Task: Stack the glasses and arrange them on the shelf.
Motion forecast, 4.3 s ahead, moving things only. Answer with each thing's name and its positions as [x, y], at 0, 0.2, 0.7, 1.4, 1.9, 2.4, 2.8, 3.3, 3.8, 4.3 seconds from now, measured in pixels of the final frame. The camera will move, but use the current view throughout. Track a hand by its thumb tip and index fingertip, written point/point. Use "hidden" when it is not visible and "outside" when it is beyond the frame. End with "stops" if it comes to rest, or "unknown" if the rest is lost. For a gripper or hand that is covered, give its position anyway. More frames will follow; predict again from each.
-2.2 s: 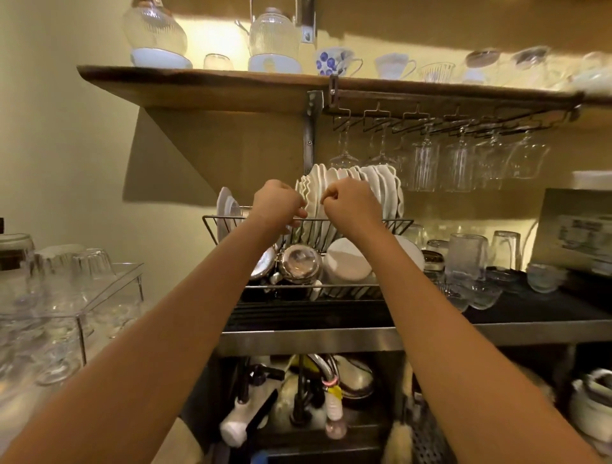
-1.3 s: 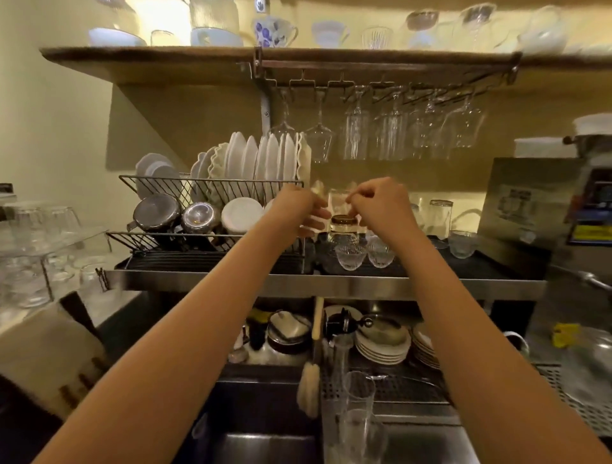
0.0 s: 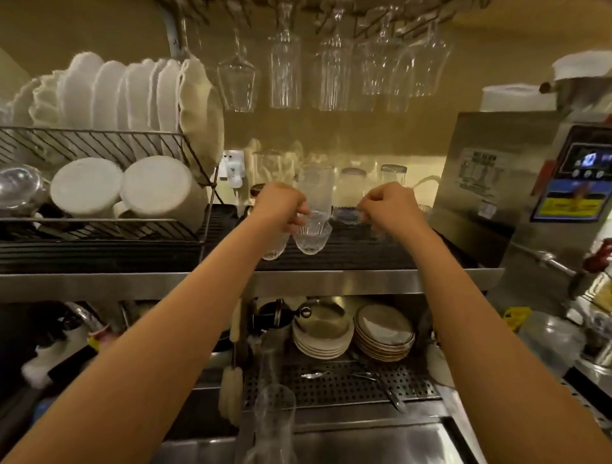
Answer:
stacked frosted textured glasses: [316, 194] [316, 194] [314, 194] [316, 195] [335, 181] [361, 182] [365, 179] [389, 175] [420, 207] [431, 219]
left hand: [298, 201]/[304, 201] [301, 191]/[305, 189] [329, 187]/[297, 171] [335, 188]/[301, 171] [350, 167]/[316, 134] [340, 186]/[366, 145] [352, 199]/[353, 147] [386, 202]/[356, 184] [435, 229]/[413, 200] [438, 235]/[418, 209]
right hand: [366, 204]/[357, 213] [360, 194]/[356, 201] [315, 198]/[319, 176] [307, 213]/[316, 188] [325, 198]/[337, 162] [347, 201]/[357, 154] [356, 201]/[368, 145] [377, 173]/[407, 157] [405, 192]/[437, 148] [412, 211]/[433, 182]

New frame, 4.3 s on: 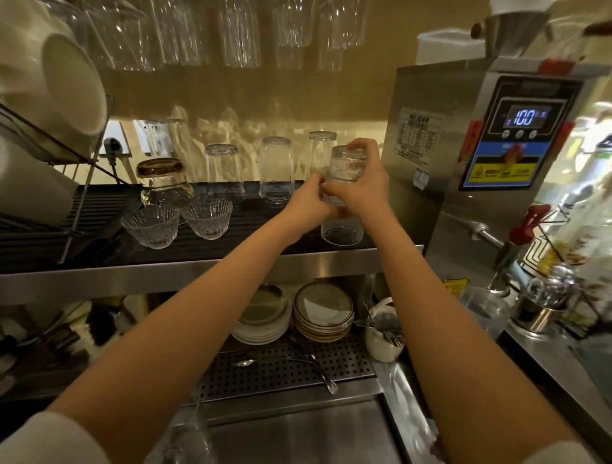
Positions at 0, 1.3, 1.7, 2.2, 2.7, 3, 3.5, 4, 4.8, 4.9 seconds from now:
short clear tapered tumbler: [224, 172] [224, 172] [224, 172] [213, 170] [227, 177] [252, 188] [287, 198] [290, 200] [296, 191] [296, 191]
left hand: [352, 211]/[336, 182] [255, 170]/[261, 163] [194, 149]/[204, 145] [187, 162]/[189, 167] [189, 156]/[197, 160] [234, 153]/[238, 150] [273, 163]/[283, 159] [266, 162]/[278, 160] [171, 233]/[187, 232] [160, 255]/[177, 256]
right hand: [321, 186]/[345, 149] [273, 161]/[261, 157] [240, 153]/[235, 149] [207, 162]/[219, 142] [214, 168]/[228, 143] [234, 174]/[251, 162] [264, 171]/[287, 163] [270, 163]/[280, 154] [217, 230]/[211, 223] [209, 244]/[203, 237]

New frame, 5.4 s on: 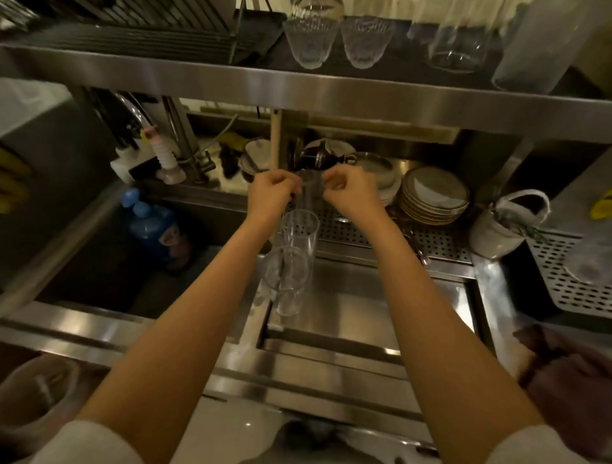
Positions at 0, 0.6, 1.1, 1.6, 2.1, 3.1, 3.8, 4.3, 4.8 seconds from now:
tall straight thin clear glass: [299, 239] [302, 236] [303, 234] [324, 203] [350, 168] [378, 52] [405, 26] outside outside
left hand: [294, 184]/[305, 182] [295, 218]/[296, 215] [309, 220]/[302, 210] [341, 185]/[319, 153] [370, 103]/[334, 96] outside/[319, 20] [412, 57]/[402, 5] outside outside
right hand: [324, 192]/[320, 178] [300, 251]/[303, 218] [302, 248]/[306, 216] [312, 201]/[322, 160] [328, 141]/[344, 97] [401, 66]/[423, 61] outside outside outside

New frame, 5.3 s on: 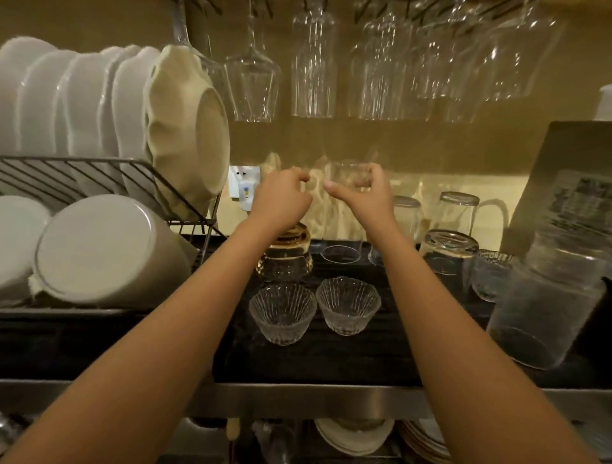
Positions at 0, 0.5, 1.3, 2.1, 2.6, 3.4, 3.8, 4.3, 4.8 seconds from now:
tall straight thin clear glass: [345, 211] [338, 223] [334, 222] [335, 216] stops
left hand: [305, 192]/[309, 174] [274, 199]/[298, 169] [283, 201]/[302, 170] [321, 239]/[346, 230] [334, 393]/[358, 383] outside outside outside outside
right hand: [323, 179]/[357, 164] [321, 195]/[353, 181] [324, 207]/[352, 188] [366, 238]/[370, 231] [387, 394]/[385, 402] outside outside outside outside

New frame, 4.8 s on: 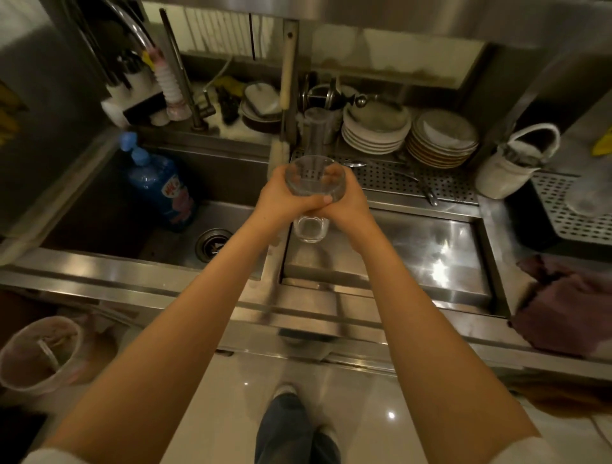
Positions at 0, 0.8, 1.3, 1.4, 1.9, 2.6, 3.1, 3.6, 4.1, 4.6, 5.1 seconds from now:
large clear pint glass: [314, 196] [368, 84] [378, 29] [381, 25] [387, 2] outside outside outside outside outside outside
left hand: [329, 196]/[299, 167] [436, 2]/outside outside outside outside outside outside outside outside outside outside
right hand: [297, 208]/[320, 172] [366, 62]/outside [358, 62]/[390, 16] [364, 50]/[398, 5] outside outside outside outside outside outside outside

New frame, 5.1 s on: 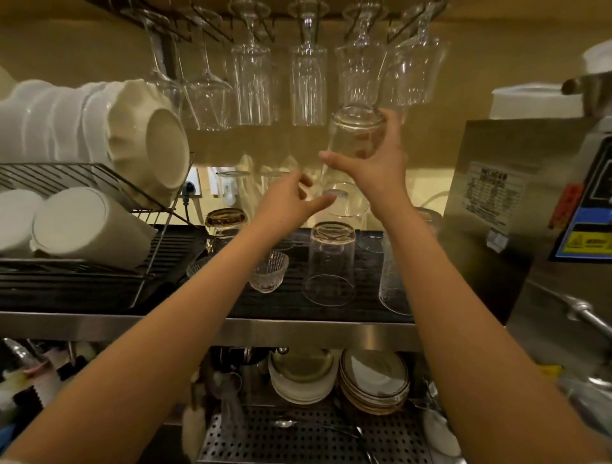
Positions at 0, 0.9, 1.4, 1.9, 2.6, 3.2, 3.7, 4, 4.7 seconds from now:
large clear pint glass: [350, 161] [286, 186] [286, 201] [284, 202] [262, 196] [270, 186] [298, 162] [319, 153] [325, 208]
ribbed clear tumbler: [334, 209] [334, 209] [332, 216] [324, 228] [285, 234] [276, 236] stops
left hand: [337, 193]/[314, 183] [307, 185]/[276, 134] [307, 198]/[281, 154] [307, 196]/[280, 153] [285, 184]/[257, 136] [293, 168]/[265, 124] [322, 152]/[301, 98] [334, 153]/[310, 87] [300, 183]/[294, 168]
right hand: [319, 152]/[367, 111] [307, 162]/[313, 168] [320, 202]/[331, 181] [308, 205]/[319, 197] [269, 212]/[276, 204] [280, 117]/[273, 126] [277, 136]/[299, 111] [294, 135]/[321, 105] [305, 196]/[325, 178]

